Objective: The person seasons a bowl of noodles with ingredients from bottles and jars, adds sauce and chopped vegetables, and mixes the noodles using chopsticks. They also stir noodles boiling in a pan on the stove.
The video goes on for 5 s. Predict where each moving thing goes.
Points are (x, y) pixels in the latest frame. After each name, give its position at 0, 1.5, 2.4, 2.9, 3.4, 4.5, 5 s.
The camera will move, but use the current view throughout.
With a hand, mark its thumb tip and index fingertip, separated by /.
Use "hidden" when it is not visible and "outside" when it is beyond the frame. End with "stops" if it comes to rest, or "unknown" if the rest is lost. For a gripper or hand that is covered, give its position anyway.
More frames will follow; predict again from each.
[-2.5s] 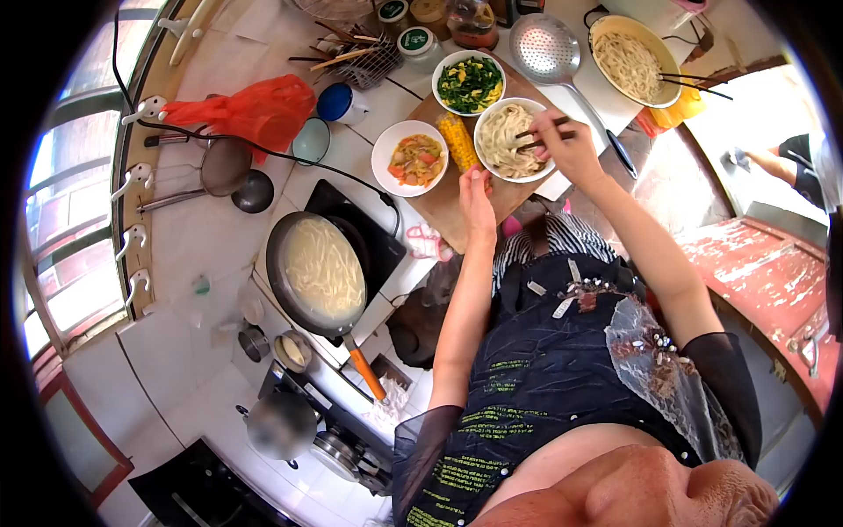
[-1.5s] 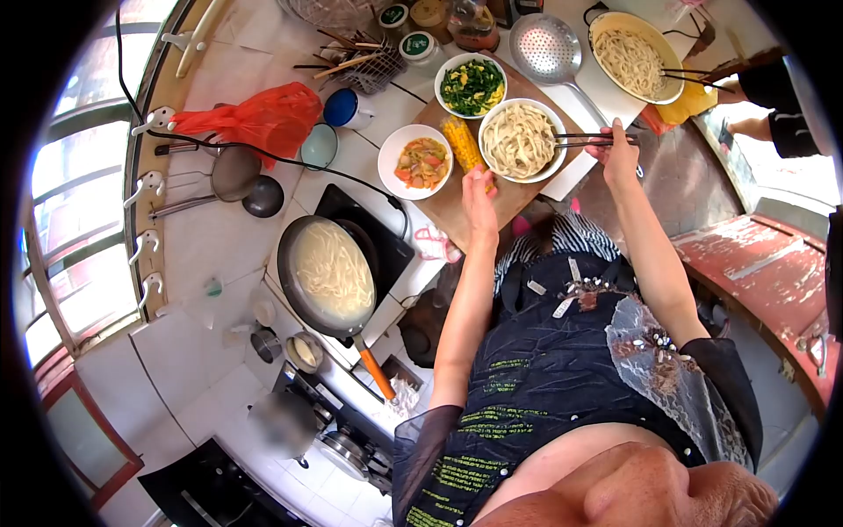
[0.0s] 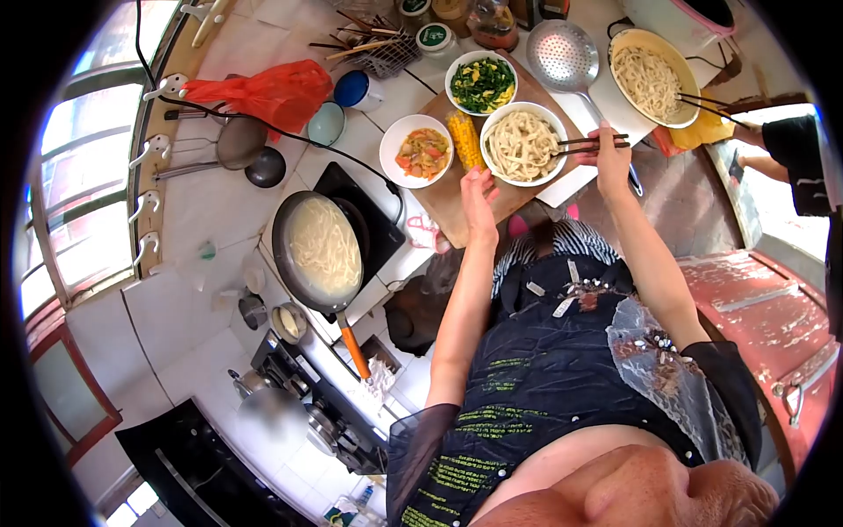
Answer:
pair of dark chopsticks: (589, 145) (582, 151) (578, 111) (579, 140) stops
glass seasoning jar: (439, 43) (439, 43) (439, 43) (439, 43) (438, 43) (325, 115) (324, 147)
green jar lid: (435, 36) (435, 36) (435, 36) (435, 36) (435, 36) (399, 55) (442, 81)
small white plastic spoon: hidden hidden hidden hidden hidden (317, 110) (317, 144)
left hand: (474, 173)/(477, 168) (477, 178)/(480, 188) (416, 135)/(429, 153) (431, 71)/(413, 65) (459, 52)/(420, 33) (345, 122)/(301, 109) (347, 154)/(290, 142)
right hand: (607, 122)/(594, 137) (596, 133)/(583, 140) (591, 82)/(590, 99) (568, 203)/(574, 207) (501, 86)/(517, 93) (393, 73)/(391, 49) (365, 77)/(377, 73)

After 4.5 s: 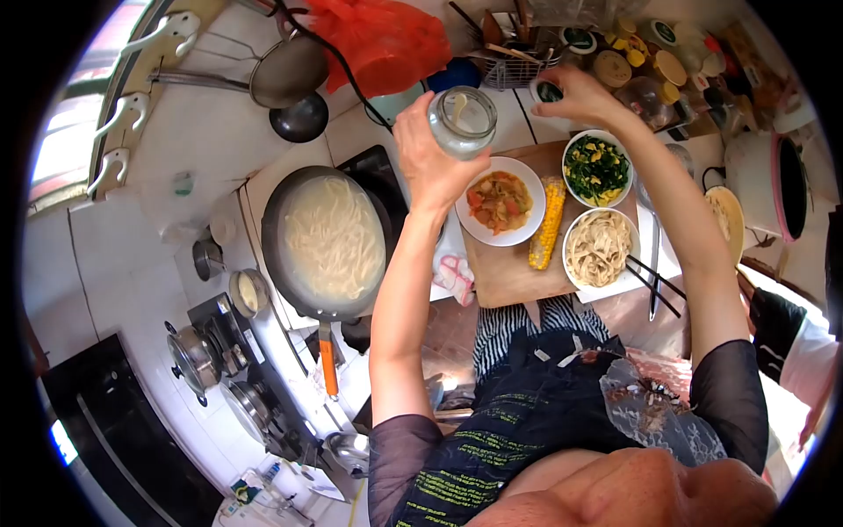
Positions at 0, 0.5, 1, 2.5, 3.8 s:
glass seasoning jar: (461, 123) (459, 180) (555, 269) (576, 305) (600, 301)
green jar lid: (548, 91) (546, 126) stops
small white plastic spoon: (457, 109) (456, 169) hidden (611, 284) (618, 287)
left hand: (480, 146)/(438, 95) (479, 200)/(426, 148) (558, 276)/(550, 236) (564, 311)/(565, 274) (580, 308)/(590, 268)
right hand: (540, 111)/(543, 78) (529, 107)/(538, 108) (575, 258)/(582, 249) (639, 289)/(634, 289) (642, 296)/(637, 295)

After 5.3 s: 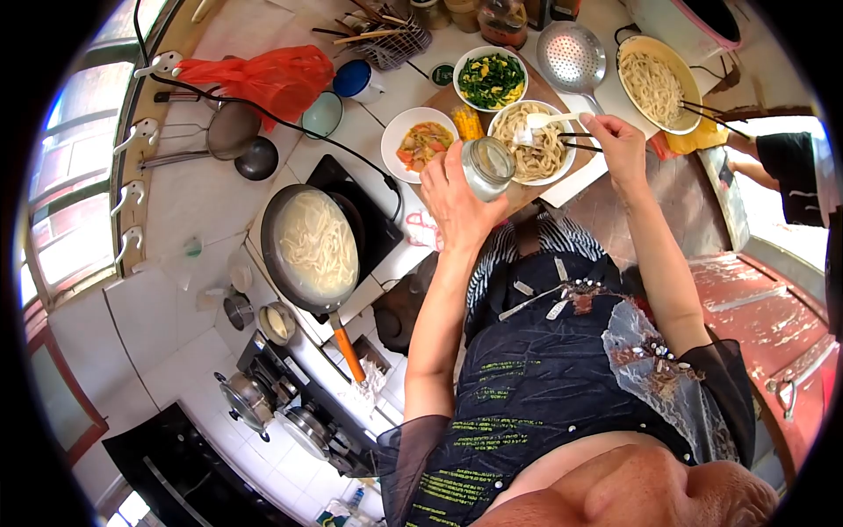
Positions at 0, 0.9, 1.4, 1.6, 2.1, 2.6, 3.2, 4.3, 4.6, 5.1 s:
pair of dark chopsticks: (582, 141) (582, 141) (582, 141) (591, 136) (599, 141) (580, 145) (589, 145) (624, 117) (621, 111) (711, 127)
glass seasoning jar: (486, 167) (425, 50) (446, 34) stops
left hand: (499, 188)/(461, 144) (451, 61)/(397, 38) (468, 46)/(428, 27) (469, 50)/(428, 28) (455, 108)/(452, 122) (483, 181)/(482, 198) (489, 178)/(488, 197) (496, 174)/(497, 190) (494, 173)/(495, 190) (506, 171)/(506, 189)
right hand: (585, 117)/(584, 123) (561, 174)/(578, 182) (593, 146)/(598, 132) (586, 129)/(581, 128) (644, 134)/(630, 136) (618, 138)/(604, 140) (627, 134)/(611, 139) (650, 100)/(636, 106) (655, 90)/(639, 97) (743, 141)/(729, 137)

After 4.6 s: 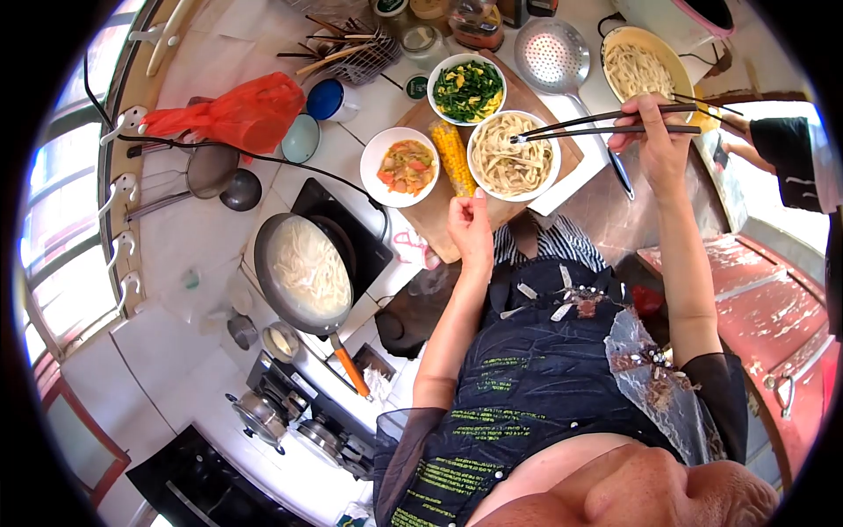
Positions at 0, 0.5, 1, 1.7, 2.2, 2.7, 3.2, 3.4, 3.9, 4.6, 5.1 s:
pair of dark chopsticks: (606, 125) (704, 123) (701, 132) (622, 135) (575, 152) (577, 157) (577, 157) (577, 157) (577, 157) (577, 157) hidden
clear plastic oil bottle: (476, 22) (476, 22) (476, 22) (476, 22) (476, 22) (476, 22) outside (454, 23) (518, 207) (570, 211) (590, 194)
yellow bottle cap: outside outside outside outside outside outside outside outside (431, 162) (478, 198) hidden
left hand: (477, 191)/(478, 208) (488, 189)/(490, 207) (504, 185)/(503, 202) (453, 204)/(467, 214) (439, 218)/(440, 231) (426, 207)/(439, 213) (387, 176)/(385, 164) (345, 105)/(331, 82) (433, 181)/(430, 139) (489, 194)/(477, 197) (456, 211)/(453, 214)
right hand: (643, 99)/(625, 106) (738, 136)/(723, 132) (723, 146)/(715, 142) (673, 127)/(651, 125) (579, 134)/(571, 139) (501, 36)/(509, 27) outside (450, 5)/(469, 9) (516, 207)/(542, 198) (547, 227)/(573, 215) (556, 194)/(583, 185)

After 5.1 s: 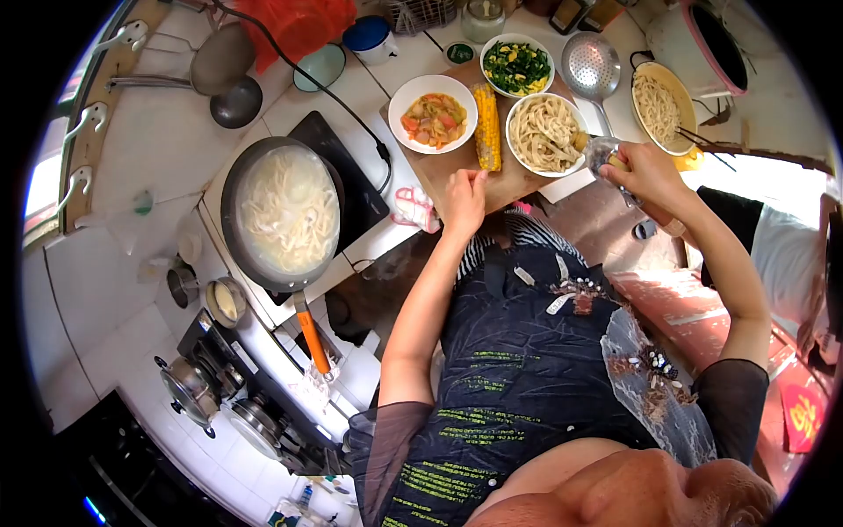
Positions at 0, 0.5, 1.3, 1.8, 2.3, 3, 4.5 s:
clear plastic oil bottle: (630, 180) (623, 173) (622, 169) (624, 169) (625, 168) (627, 167) (648, 50)
right hand: (606, 171)/(627, 170) (601, 167)/(622, 164) (596, 164)/(617, 158) (597, 161)/(619, 155) (598, 161)/(620, 155) (599, 162)/(621, 155) (669, 60)/(677, 70)

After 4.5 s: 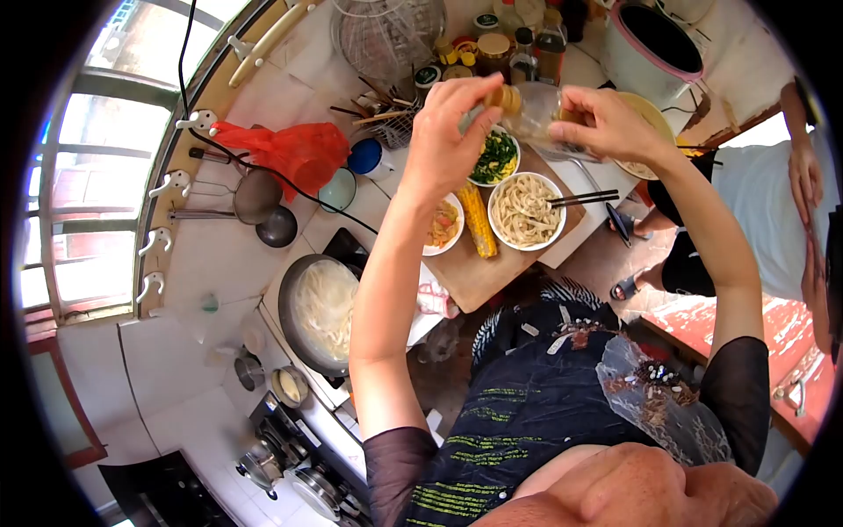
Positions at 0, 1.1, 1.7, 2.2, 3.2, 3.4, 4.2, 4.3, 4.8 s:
clear plastic oil bottle: (553, 119) (493, 95) stops
yellow bottle cap: (497, 96) (485, 61) (485, 61) (485, 61) (485, 61) (485, 61) hidden hidden hidden
dark sauce bottle with black cap: hidden (520, 59) (557, 32) (586, 183) (562, 210) (574, 215) (577, 255) stops
left hand: (503, 116)/(496, 83) (501, 154)/(506, 150) (572, 119)/(509, 55) (576, 215)/(547, 162) (567, 236)/(532, 205) (572, 260)/(541, 206) (507, 286)/(495, 281) stops
right hand: (553, 131)/(573, 127) (518, 42)/(534, 29) (572, 27)/(563, 6) (610, 155)/(618, 141) (532, 247)/(563, 197) (556, 234)/(573, 200) (570, 266)/(580, 239) stops

